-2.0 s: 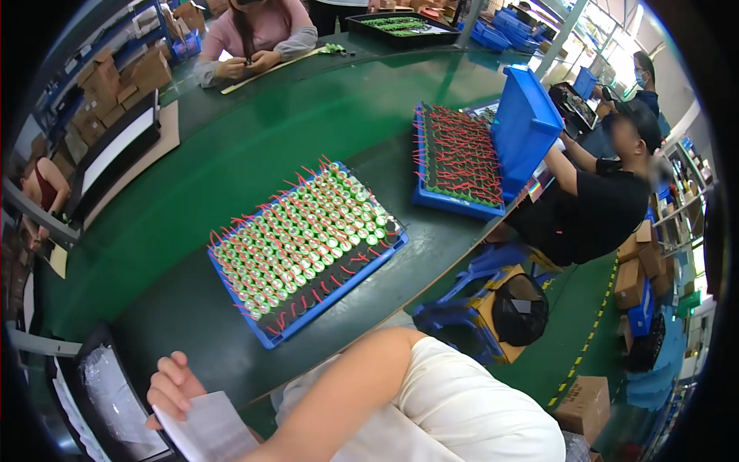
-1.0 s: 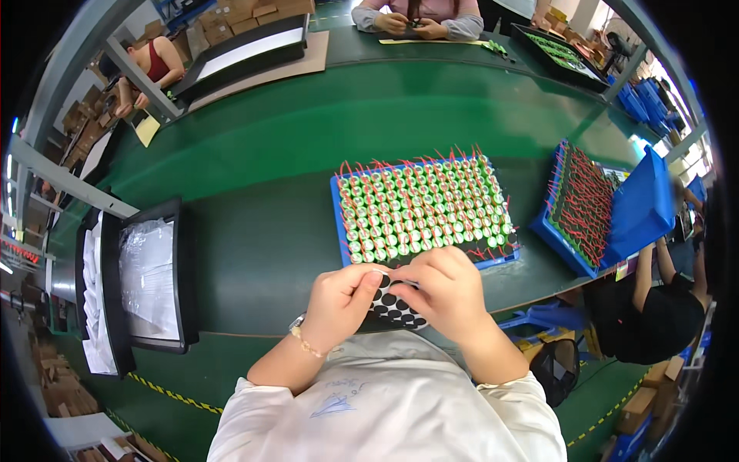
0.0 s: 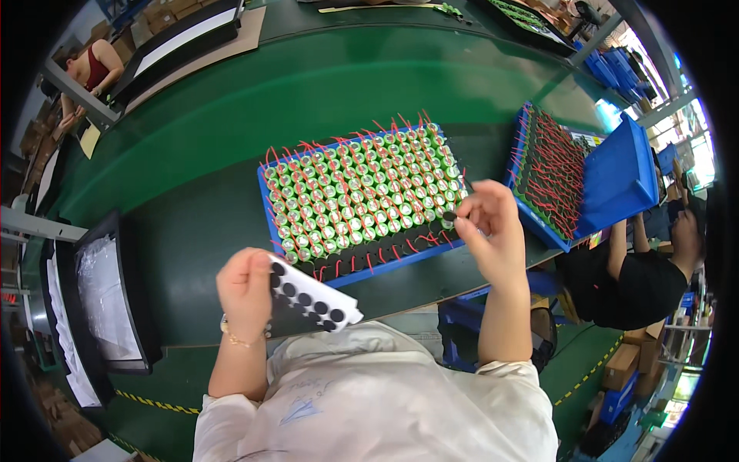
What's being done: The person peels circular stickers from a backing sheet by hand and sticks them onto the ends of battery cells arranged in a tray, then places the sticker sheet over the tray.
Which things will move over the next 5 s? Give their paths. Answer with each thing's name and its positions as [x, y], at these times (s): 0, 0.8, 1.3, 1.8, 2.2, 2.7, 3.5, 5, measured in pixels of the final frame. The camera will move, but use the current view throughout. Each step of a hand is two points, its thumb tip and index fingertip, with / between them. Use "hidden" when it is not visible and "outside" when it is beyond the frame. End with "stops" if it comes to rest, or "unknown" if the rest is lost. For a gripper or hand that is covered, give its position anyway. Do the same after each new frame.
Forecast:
white backing sheet of black round stickers: [309, 296] [285, 297] [270, 298] [263, 299] [264, 296] [289, 293] [349, 285] [258, 264]
black round sticker: hidden hidden hidden hidden hidden hidden [388, 295] [467, 205]
right hand: [452, 230]/[469, 191] [458, 222]/[455, 190] [452, 223]/[448, 199] [467, 220]/[470, 214] [467, 219]/[471, 214] [465, 222]/[467, 216] [376, 310]/[380, 280] [475, 204]/[477, 204]

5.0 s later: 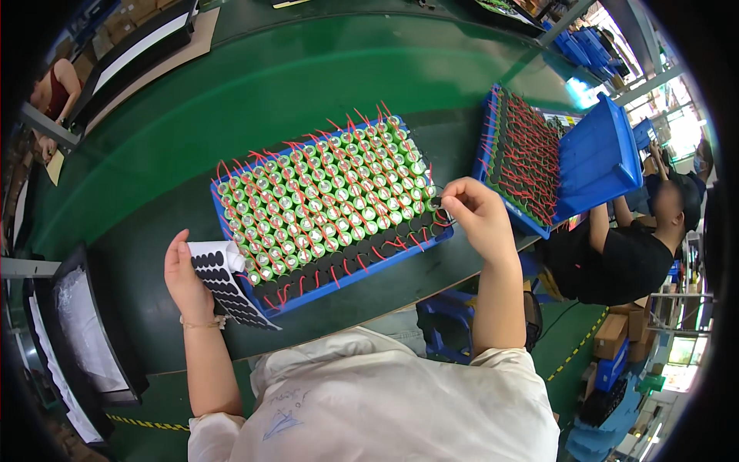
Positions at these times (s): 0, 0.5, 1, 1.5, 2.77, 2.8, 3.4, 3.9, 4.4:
white backing sheet of black round stickers: [226, 281] [228, 282] [229, 283] [230, 284] [207, 227] [207, 228] [217, 228] [224, 229] [228, 230]
right hand: [445, 200]/[448, 199] [443, 200]/[445, 202] [441, 200]/[443, 200] [441, 196]/[441, 187] [436, 238]/[438, 232] [435, 236]/[438, 228] [436, 230]/[440, 225] [406, 221]/[387, 185] [400, 215]/[386, 174]

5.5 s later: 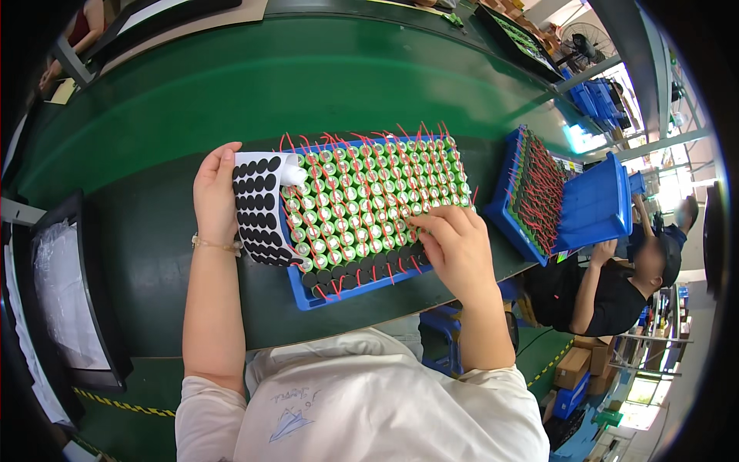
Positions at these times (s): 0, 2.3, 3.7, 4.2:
white backing sheet of black round stickers: [262, 208] hidden [261, 194] [228, 201]
right hand: [433, 236]/[422, 223] [392, 252]/[389, 248] [368, 285]/[358, 280] [323, 263]/[301, 255]

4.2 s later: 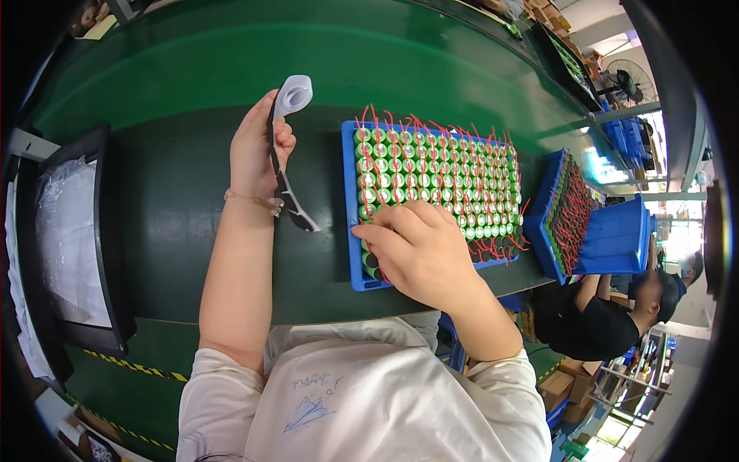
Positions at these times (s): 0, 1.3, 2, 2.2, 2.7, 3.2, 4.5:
white backing sheet of black round stickers: [283, 162] [304, 152] [336, 184] [357, 207] [374, 228] [395, 244] [409, 249]
left hand: [264, 99]/[280, 93] [269, 101]/[281, 93] [305, 106]/[318, 104] [333, 117]/[343, 113] [361, 145]/[372, 141] [404, 213]/[404, 171] [399, 219]/[399, 195]
right hand: [386, 245]/[369, 233] [402, 272]/[399, 265] [384, 304]/[380, 261] [431, 248]/[444, 210] [417, 240]/[418, 202] [466, 211]/[458, 209] [453, 208]/[457, 191]

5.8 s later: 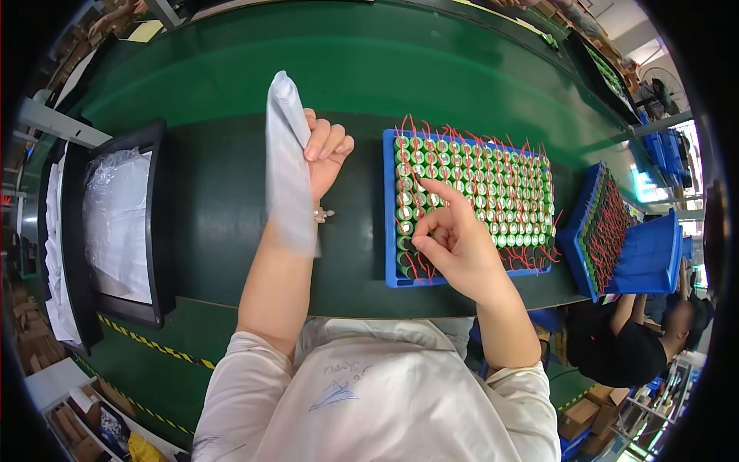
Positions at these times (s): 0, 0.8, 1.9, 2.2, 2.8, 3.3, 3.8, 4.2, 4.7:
white backing sheet of black round stickers: [290, 162] [310, 155] [386, 240] [402, 238] [375, 220] [344, 238] [357, 242] [368, 240] [376, 240]
black round sticker: hidden hidden hidden [421, 220] [462, 212] [434, 243] [431, 243] hidden hidden
black round sticker: hidden hidden [380, 208] [407, 206] [480, 177] [441, 178] [433, 184] [433, 183] [460, 228]
black round sticker: hidden hidden [368, 192] [392, 193] [366, 183] [341, 174] [363, 189] [372, 187] [374, 187]
left hand: [291, 120]/[303, 126] [295, 107]/[323, 130] [372, 203]/[384, 198] [400, 210]/[401, 205] [345, 162]/[354, 170] [327, 178]/[345, 187] [365, 199]/[368, 200] [378, 197]/[378, 198] [376, 196]/[383, 198]
right hand: [420, 243]/[423, 186] [419, 240]/[420, 213] [446, 225]/[446, 210] [446, 222]/[438, 207] [463, 223]/[472, 189] [444, 246]/[449, 187] [445, 243]/[441, 192] [444, 242]/[440, 192] [462, 235]/[469, 229]

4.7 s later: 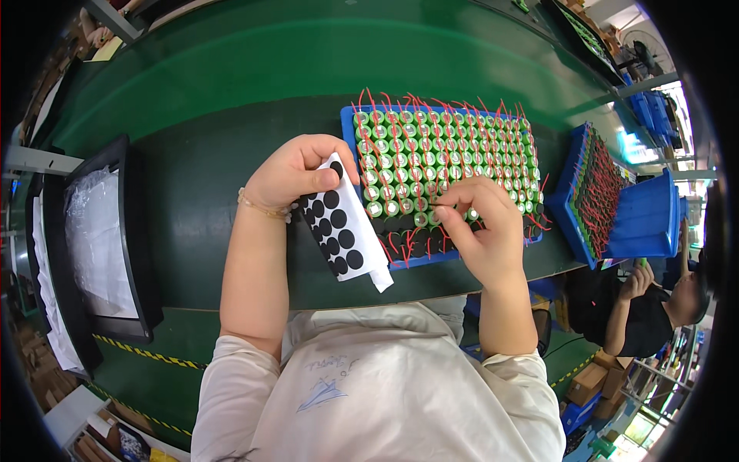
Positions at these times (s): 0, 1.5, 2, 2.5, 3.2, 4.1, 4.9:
white backing sheet of black round stickers: [344, 225] [340, 246] [345, 254] [332, 194] [342, 194] [434, 168] [434, 168]
black round sticker: [336, 170] [354, 195] [368, 206] [434, 216] hidden hidden hidden
left hand: [337, 179]/[348, 180] [357, 210]/[366, 205] [364, 210]/[368, 206] [301, 124]/[325, 140] [308, 129]/[333, 136] [362, 194]/[377, 161] [306, 347]/[304, 344]
right hand: [439, 210]/[445, 203] [433, 215]/[431, 199] [384, 209]/[382, 194] [446, 213]/[440, 205] [446, 219]/[444, 200] [381, 331]/[372, 322] [391, 344]/[380, 338]

